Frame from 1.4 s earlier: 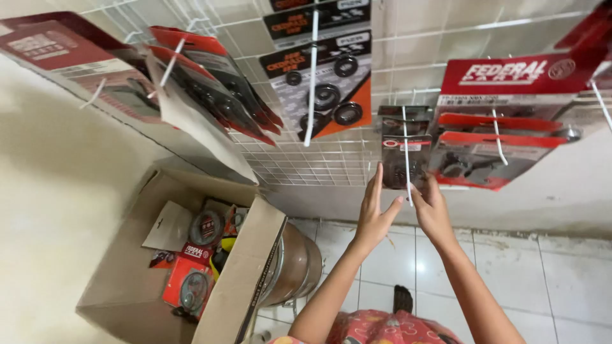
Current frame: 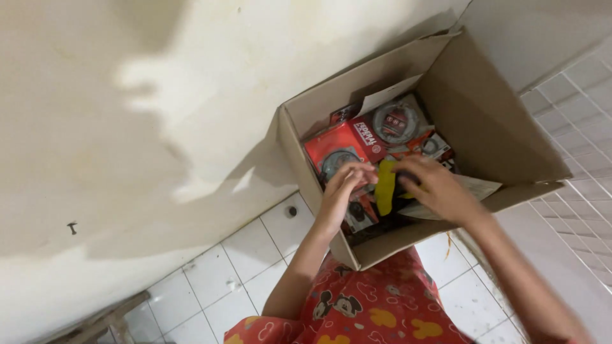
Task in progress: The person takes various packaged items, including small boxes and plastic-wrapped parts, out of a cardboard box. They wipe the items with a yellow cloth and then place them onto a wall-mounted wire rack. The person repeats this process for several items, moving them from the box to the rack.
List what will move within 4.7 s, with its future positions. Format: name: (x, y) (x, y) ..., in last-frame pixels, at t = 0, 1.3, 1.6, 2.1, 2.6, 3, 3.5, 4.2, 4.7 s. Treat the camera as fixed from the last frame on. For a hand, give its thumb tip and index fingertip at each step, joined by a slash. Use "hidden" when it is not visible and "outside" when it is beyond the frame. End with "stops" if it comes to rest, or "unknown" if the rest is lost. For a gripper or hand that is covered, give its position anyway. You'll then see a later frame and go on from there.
yellow and dark grey cloth: (390, 185) (431, 160) (428, 160) (427, 162) (430, 159) (432, 163) (453, 178) (441, 166) (389, 148)
small packaged ring part with beige card back: hidden hidden hidden hidden hidden hidden (416, 155) (408, 171) (353, 129)
left hand: (360, 169)/(372, 165) (339, 134)/(344, 129) (338, 134)/(343, 130) (338, 136)/(342, 132) (341, 136)/(345, 134) (343, 138)/(348, 135) (346, 139)/(350, 137) (347, 143)/(347, 141) (341, 145)/(345, 135)
right hand: (403, 179)/(396, 170) (406, 149)/(407, 147) (395, 159)/(399, 153) (404, 168)/(403, 157) (423, 146)/(423, 140) (410, 156)/(409, 156) (426, 162)/(427, 159) (402, 152)/(413, 158) (382, 121)/(369, 103)

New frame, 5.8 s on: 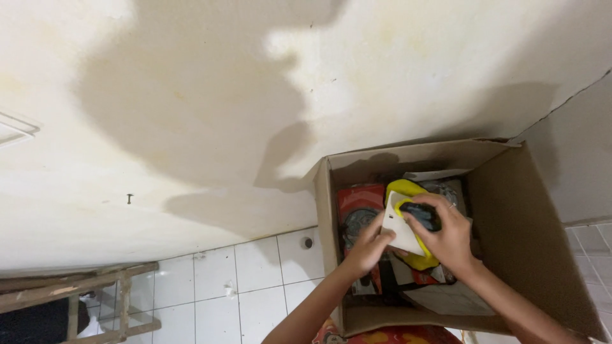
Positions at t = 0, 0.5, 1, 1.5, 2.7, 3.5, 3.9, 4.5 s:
yellow and dark grey cloth: (417, 220) (425, 233) (408, 252) (416, 230) (396, 250) (407, 260) (421, 254) (388, 251)
small packaged ring part with beige card back: (403, 224) (398, 228) (393, 230) (376, 221) (374, 219) (365, 219) (368, 221) (365, 217)
left hand: (401, 234)/(399, 206) (389, 230)/(388, 203) (390, 223)/(404, 219) (359, 207)/(385, 198) (337, 204)/(377, 193) (335, 201)/(367, 186) (338, 200)/(372, 188) (332, 198)/(362, 183)
right hand: (408, 216)/(414, 201) (393, 232)/(392, 231) (402, 224)/(407, 214) (371, 257)/(367, 249) (355, 246)/(358, 220) (372, 257)/(366, 241) (377, 259)/(371, 241) (387, 221)/(388, 217)

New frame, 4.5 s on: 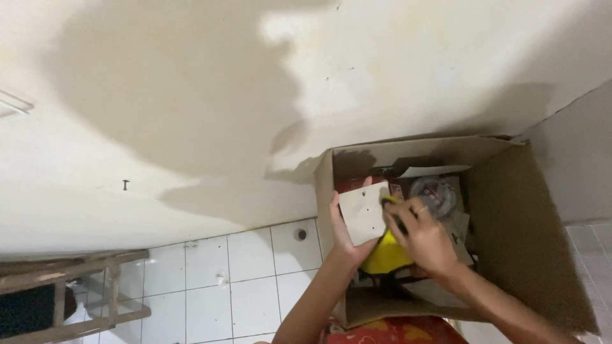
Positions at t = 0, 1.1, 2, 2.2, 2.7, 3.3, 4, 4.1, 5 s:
yellow and dark grey cloth: (390, 247) (381, 250) (403, 262) (392, 251) (388, 258) (407, 247) (399, 245) (423, 236) (408, 239)
small packaged ring part with beige card back: (366, 212) (376, 217) (369, 212) (359, 210) (362, 208) (367, 214) (377, 225) (380, 222) (373, 219)
left hand: (334, 192)/(364, 178) (347, 192)/(379, 188) (332, 195)/(365, 181) (323, 198)/(348, 178) (327, 198)/(352, 178) (332, 205)/(363, 182) (348, 194)/(375, 185) (350, 191)/(377, 183) (352, 185)/(380, 184)
right hand: (390, 216)/(392, 212) (367, 211)/(368, 202) (366, 239)/(366, 234) (394, 223)/(396, 216) (379, 235)/(378, 230) (370, 241)/(369, 235) (391, 213)/(391, 203) (376, 224)/(380, 212) (378, 211)/(383, 201)

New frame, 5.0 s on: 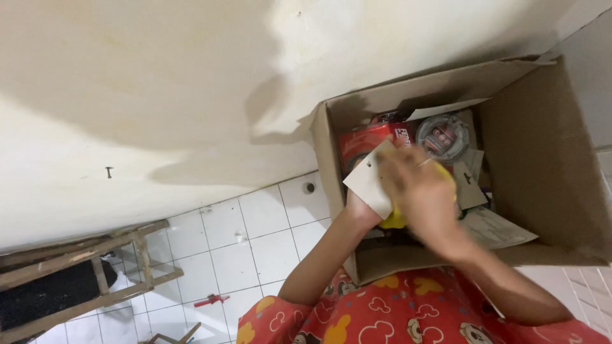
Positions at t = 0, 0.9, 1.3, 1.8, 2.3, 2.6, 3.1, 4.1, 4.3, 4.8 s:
yellow and dark grey cloth: (418, 196) (404, 205) (428, 200) (409, 214) (401, 198) (412, 205) (397, 209) (392, 194) (416, 180) (413, 213)
small packaged ring part with beige card back: (377, 179) (379, 179) (378, 175) (369, 177) (373, 182) (376, 176) (376, 175) (376, 170) (383, 162) (376, 155)
left hand: (349, 143)/(382, 138) (338, 156)/(375, 147) (334, 150)/(381, 134) (341, 150)/(385, 135) (352, 152)/(394, 139) (352, 150)/(395, 136) (363, 154)/(404, 143) (350, 149)/(377, 131) (344, 159)/(365, 139) (369, 171)/(369, 142)
right hand: (382, 169)/(386, 157) (402, 169)/(402, 160) (376, 209)/(380, 200) (416, 185)/(417, 182) (384, 160)/(385, 154) (405, 178)/(406, 171) (381, 165)/(389, 163) (369, 154)/(375, 143) (351, 195)/(355, 188) (421, 197)/(437, 151)

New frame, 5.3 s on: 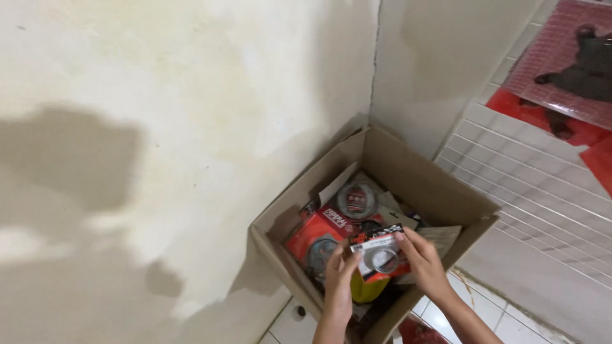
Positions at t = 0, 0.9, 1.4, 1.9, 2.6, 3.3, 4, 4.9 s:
yellow and dark grey cloth: (367, 287) (367, 287) (367, 287) (367, 287) (367, 287) (367, 287) (367, 287) (371, 273)
small packaged ring part with beige card back: (380, 255) outside outside outside outside outside hidden hidden
left hand: (361, 254)/(361, 240) outside outside outside outside outside (502, 338)/(508, 330) (313, 268)/(328, 260)
right hand: (398, 235)/(386, 245) outside outside outside outside outside (524, 336)/(512, 317) (388, 261)/(379, 261)

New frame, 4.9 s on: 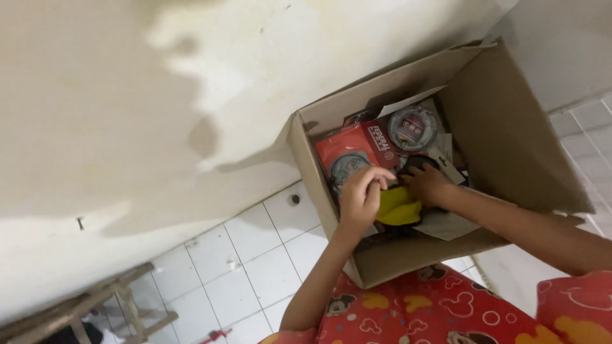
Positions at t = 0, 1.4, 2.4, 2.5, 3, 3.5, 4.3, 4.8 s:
yellow and dark grey cloth: (402, 200) (407, 153) (404, 182) (403, 181) (391, 177) (410, 182) (399, 204) (390, 198)
left hand: (372, 177)/(394, 177) (388, 155)/(372, 163) (392, 193)/(385, 174) (387, 187)/(379, 172) (379, 180)/(379, 166) (386, 187)/(387, 174) (390, 186)/(372, 197) (377, 170)/(365, 191)
right hand: (426, 197)/(415, 192) (439, 148)/(440, 149) (431, 180)/(432, 170) (437, 177)/(436, 162) (422, 177)/(413, 179) (431, 173)/(431, 148) (421, 187)/(417, 143) (405, 191)/(412, 172)

